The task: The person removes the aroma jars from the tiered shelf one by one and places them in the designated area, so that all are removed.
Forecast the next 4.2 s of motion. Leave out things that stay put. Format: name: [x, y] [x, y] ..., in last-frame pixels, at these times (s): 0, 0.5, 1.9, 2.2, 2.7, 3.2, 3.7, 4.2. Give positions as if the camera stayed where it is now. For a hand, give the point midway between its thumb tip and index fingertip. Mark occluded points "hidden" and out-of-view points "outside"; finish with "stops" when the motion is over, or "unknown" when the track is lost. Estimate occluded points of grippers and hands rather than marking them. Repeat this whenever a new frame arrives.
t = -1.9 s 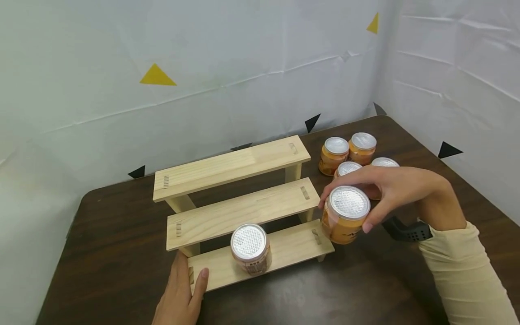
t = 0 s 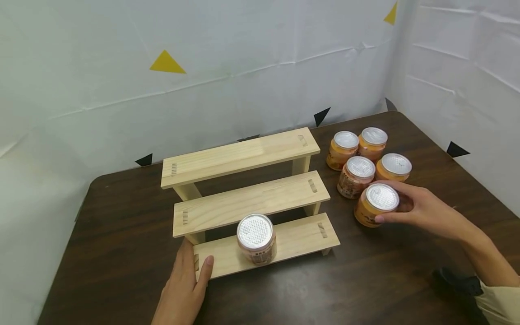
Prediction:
brownish-pink aroma jar with silver lid: [256, 239] [256, 239] [256, 239] [256, 239] [255, 238] [271, 247] [304, 240] [320, 236]
right hand: [372, 199] [377, 195] [272, 230] [266, 231] [247, 233] [262, 244] [292, 238] [307, 233]

